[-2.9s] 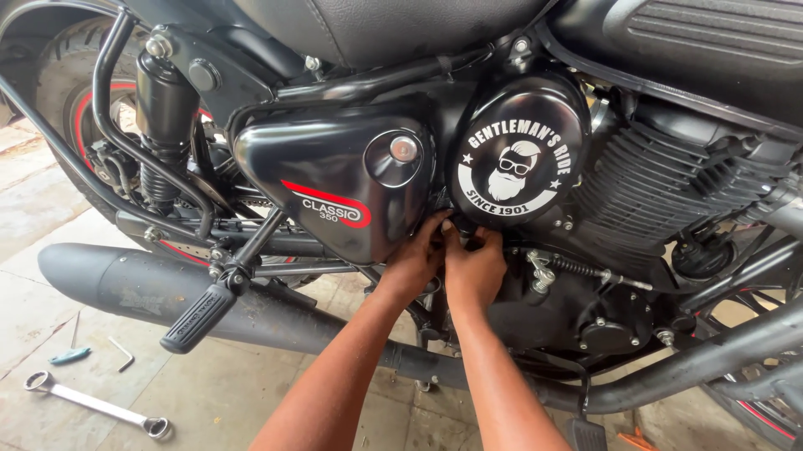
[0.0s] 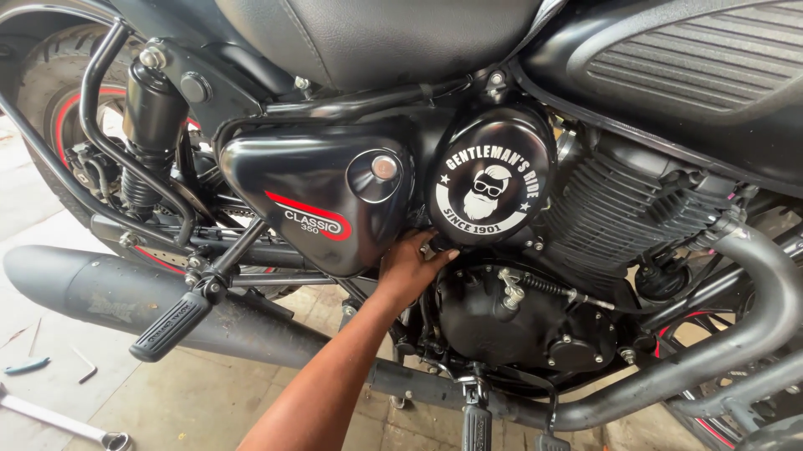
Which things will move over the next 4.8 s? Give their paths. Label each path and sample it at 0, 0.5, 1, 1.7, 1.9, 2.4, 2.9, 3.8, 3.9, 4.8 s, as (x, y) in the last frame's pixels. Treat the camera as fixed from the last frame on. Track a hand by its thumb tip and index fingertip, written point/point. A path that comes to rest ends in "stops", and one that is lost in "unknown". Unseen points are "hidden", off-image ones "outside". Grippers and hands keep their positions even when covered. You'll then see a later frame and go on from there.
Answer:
small metal socket wrench: hidden hidden (406, 410) (428, 271) (424, 269) (427, 266) (427, 266) (427, 266) (428, 268) (423, 263)
left hand: (457, 256)/(436, 231) (450, 250)/(427, 227) (447, 254)/(424, 233) (418, 260)/(431, 227) (420, 263)/(434, 227) (430, 271)/(433, 229) (429, 270)/(435, 229) (428, 268)/(437, 228) (430, 268)/(439, 229) (440, 275)/(443, 228)

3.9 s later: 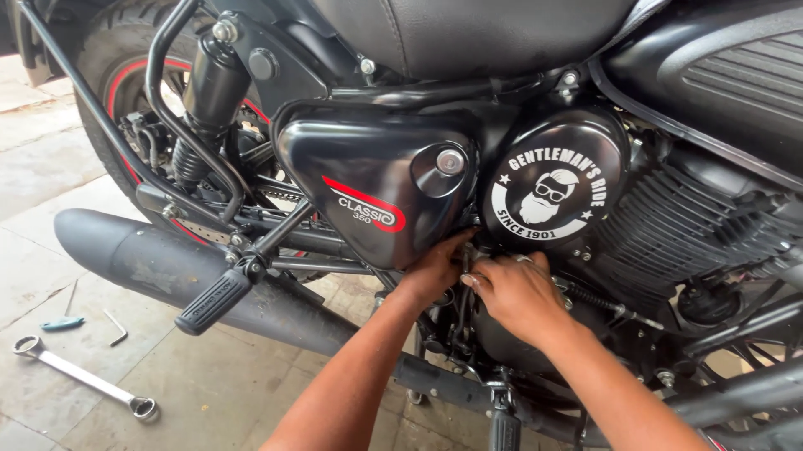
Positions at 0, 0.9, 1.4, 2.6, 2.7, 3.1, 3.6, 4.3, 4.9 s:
right hand: (467, 277)/(480, 282) (466, 271)/(479, 278) (477, 270)/(483, 278) (489, 282)/(498, 262) (482, 279)/(494, 263) (472, 287)/(491, 268) (478, 278)/(492, 264) (465, 276)/(488, 273) (463, 275)/(485, 275)

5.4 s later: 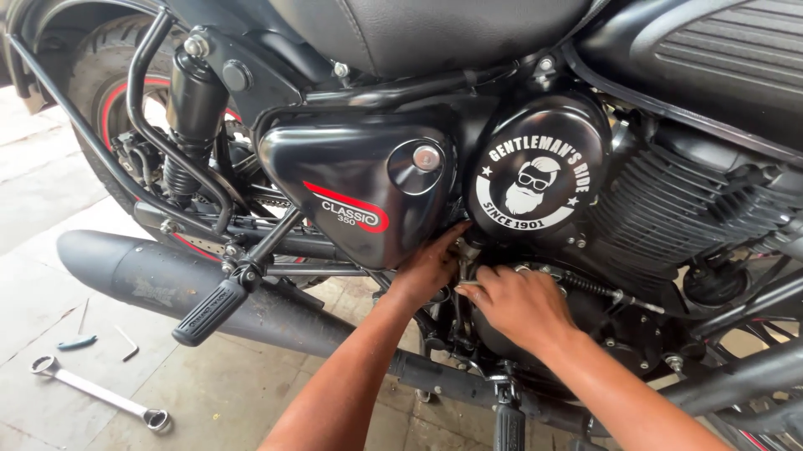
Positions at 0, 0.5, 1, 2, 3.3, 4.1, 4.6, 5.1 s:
small metal socket wrench: (464, 279) (457, 266) (458, 271) (443, 259) (460, 270) (460, 267) (461, 269) (476, 303)
left hand: (450, 262)/(466, 220) (453, 266)/(467, 223) (450, 268)/(467, 225) (453, 267)/(465, 224) (462, 275)/(472, 227) (452, 269)/(466, 228) (449, 269)/(463, 228) (464, 266)/(469, 227)
right hand: (461, 288)/(485, 281) (453, 274)/(479, 263) (470, 278)/(488, 278) (444, 270)/(473, 268) (452, 274)/(478, 285) (446, 273)/(476, 288) (447, 273)/(466, 281) (467, 317)/(501, 322)

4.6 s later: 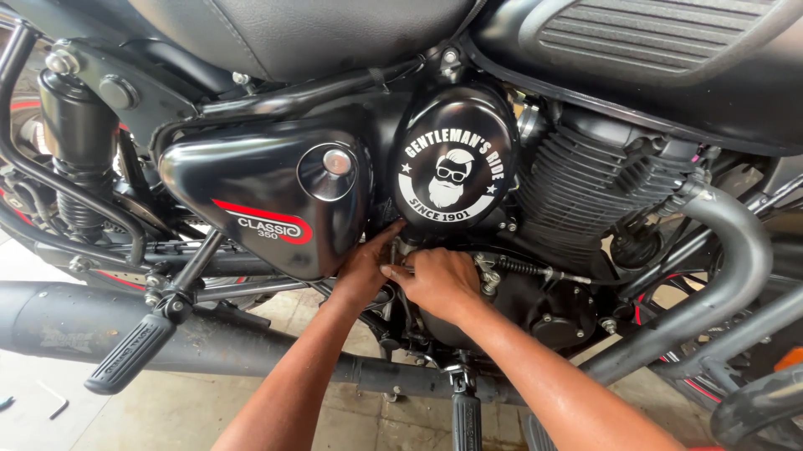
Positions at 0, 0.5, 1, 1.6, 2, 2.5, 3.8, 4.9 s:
small metal socket wrench: (398, 264) (412, 297) (416, 345) (411, 321) (401, 267) (396, 258) hidden (399, 264)
left hand: (391, 266)/(401, 223) (404, 261)/(405, 222) (402, 260)/(406, 223) (403, 261)/(405, 218) (399, 272)/(390, 223) (402, 262)/(390, 243) (413, 255)/(410, 257) (397, 256)/(387, 245)
right hand: (383, 271)/(405, 275) (404, 312)/(439, 312) (409, 356)/(441, 364) (402, 335)/(438, 348) (395, 274)/(420, 268) (400, 279)/(425, 267) (433, 251)/(433, 245) (407, 276)/(425, 252)

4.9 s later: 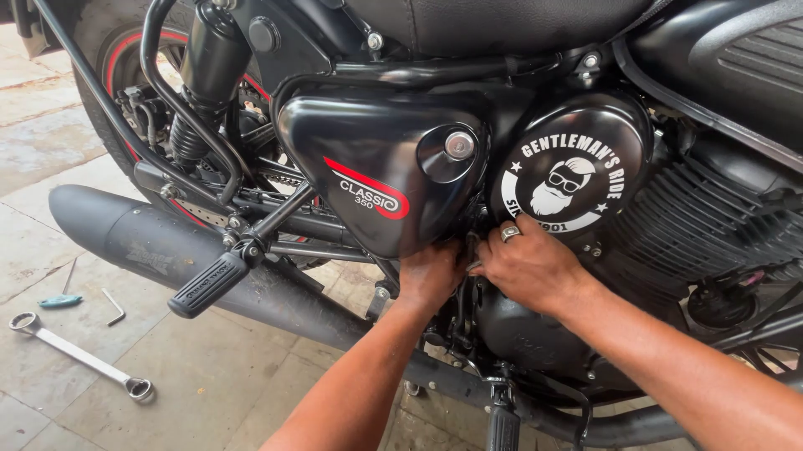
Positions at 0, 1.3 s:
small metal socket wrench: (473, 258) (470, 284)
right hand: (479, 272)/(503, 251) (484, 296)/(503, 281)

